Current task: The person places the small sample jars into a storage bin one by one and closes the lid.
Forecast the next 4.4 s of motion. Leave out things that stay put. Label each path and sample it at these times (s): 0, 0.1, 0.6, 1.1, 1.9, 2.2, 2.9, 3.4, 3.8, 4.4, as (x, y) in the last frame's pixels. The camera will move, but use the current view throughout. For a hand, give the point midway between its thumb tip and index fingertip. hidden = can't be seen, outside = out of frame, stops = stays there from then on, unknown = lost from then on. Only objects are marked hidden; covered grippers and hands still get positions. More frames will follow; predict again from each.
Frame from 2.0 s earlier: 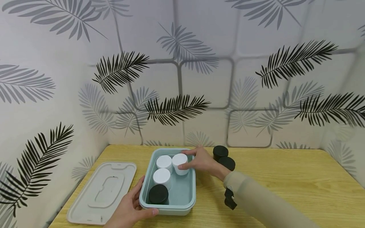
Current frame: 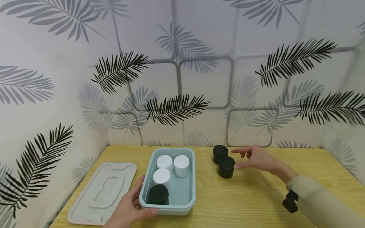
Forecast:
small black jar: (226, 167) (226, 167) (226, 168) (225, 169) (216, 166) (206, 163) (184, 164) (180, 171) (180, 173) (180, 175)
right hand: (230, 155) (230, 157) (226, 160) (224, 161) (216, 157) (206, 155) (186, 156) (182, 161) (181, 164) (182, 166)

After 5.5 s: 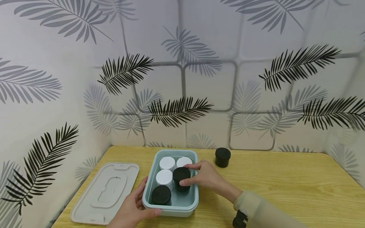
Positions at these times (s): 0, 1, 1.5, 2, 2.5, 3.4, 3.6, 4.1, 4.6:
small black jar: (222, 157) (222, 157) (222, 157) (222, 157) (221, 158) (222, 164) (219, 167) (208, 172) (196, 174)
right hand: (183, 169) (195, 159) (220, 147) (220, 151) (219, 152) (218, 156) (216, 159) (206, 163) (195, 165)

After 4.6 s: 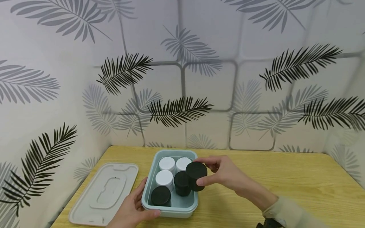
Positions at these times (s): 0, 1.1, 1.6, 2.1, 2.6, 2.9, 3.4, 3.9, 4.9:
small black jar: (196, 175) (182, 190) (181, 192) (182, 193) (181, 194) stops
left hand: (157, 183) (157, 184) (157, 183) (157, 183) (157, 183) (157, 183) (157, 183) (156, 184) (92, 190)
right hand: (195, 166) (180, 179) (181, 182) (181, 185) (180, 187) (180, 187) (180, 187) (187, 179) (151, 219)

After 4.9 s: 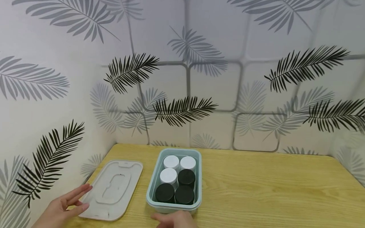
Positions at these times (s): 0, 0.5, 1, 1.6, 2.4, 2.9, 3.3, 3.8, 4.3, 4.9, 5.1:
white plastic bin lid: (112, 189) (112, 189) (112, 189) (115, 190) (114, 194) (112, 197) (119, 188) (148, 170) (173, 156) (186, 148) (186, 147)
left hand: (98, 186) (90, 190) (91, 191) (95, 193) (94, 198) (78, 198) unknown
right hand: (155, 216) (139, 218) (135, 210) stops

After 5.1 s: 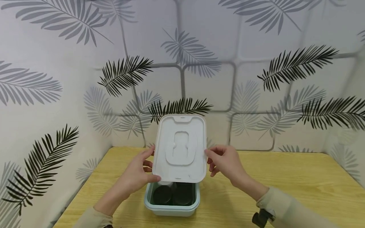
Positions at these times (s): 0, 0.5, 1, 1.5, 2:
white plastic bin lid: (181, 148) (178, 135) (170, 161) (171, 174) (174, 177)
left hand: (161, 157) (157, 142) (151, 150) (160, 174) (163, 176)
right hand: (204, 150) (205, 140) (197, 153) (196, 165) (197, 169)

